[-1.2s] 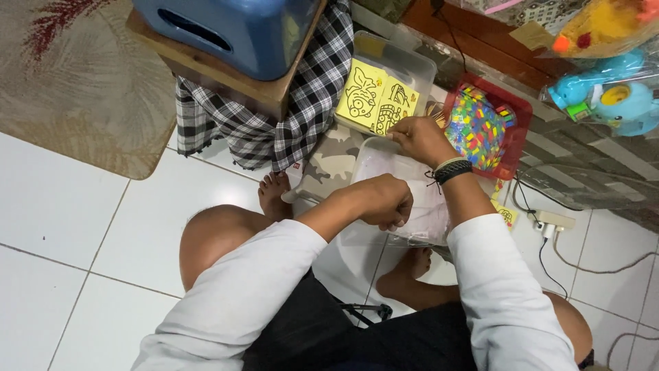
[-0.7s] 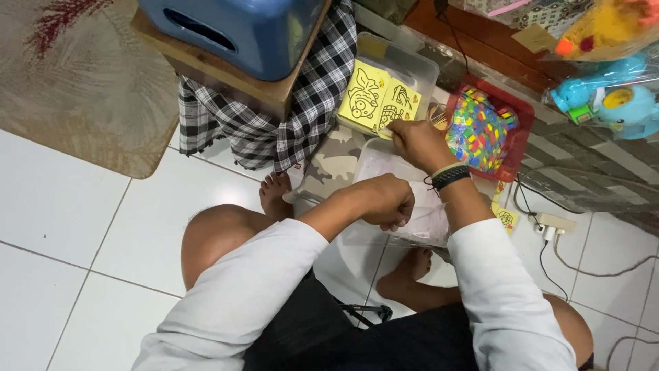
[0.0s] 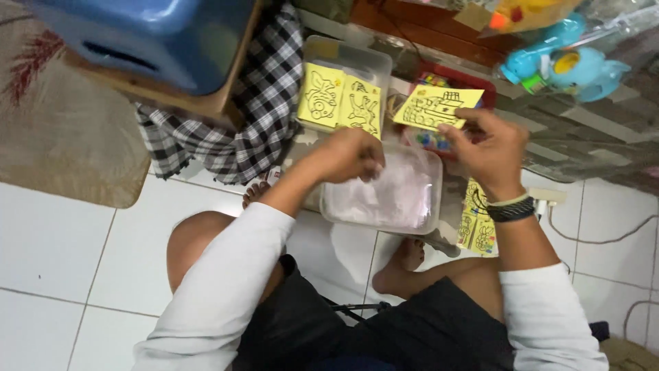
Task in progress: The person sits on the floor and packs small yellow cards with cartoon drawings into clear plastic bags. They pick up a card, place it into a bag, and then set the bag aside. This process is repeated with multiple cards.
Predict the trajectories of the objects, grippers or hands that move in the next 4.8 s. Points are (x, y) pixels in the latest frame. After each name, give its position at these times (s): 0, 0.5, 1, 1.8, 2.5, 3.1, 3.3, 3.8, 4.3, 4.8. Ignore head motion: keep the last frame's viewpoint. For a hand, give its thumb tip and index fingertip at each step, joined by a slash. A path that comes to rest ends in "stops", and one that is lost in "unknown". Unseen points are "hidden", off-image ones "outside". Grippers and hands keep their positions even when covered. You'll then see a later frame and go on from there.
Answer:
yellow card with tank drawing: (437, 107) (510, 123) (472, 135) (452, 141) (423, 164) (390, 185) (398, 176) (399, 136) (381, 129) (384, 126)
small clear plastic bag: (360, 188) (393, 177) (392, 178) (389, 181) (408, 168) (414, 158) (419, 158) (425, 106) (404, 97) (406, 90)
left hand: (374, 167)/(381, 168) (405, 157)/(404, 159) (406, 163)/(408, 159) (402, 170)/(404, 165) (401, 174)/(400, 168) (401, 173)/(406, 167) (400, 178)/(405, 166) (394, 135)/(398, 121) (378, 128)/(379, 116) (383, 126)/(383, 115)
right hand: (445, 127)/(457, 110) (527, 144)/(537, 146) (504, 147)/(505, 144) (487, 146)/(483, 141) (450, 158)/(456, 148) (415, 182)/(419, 173) (423, 167)/(427, 166) (457, 126)/(454, 122) (433, 129)/(430, 128) (481, 138)/(483, 128)

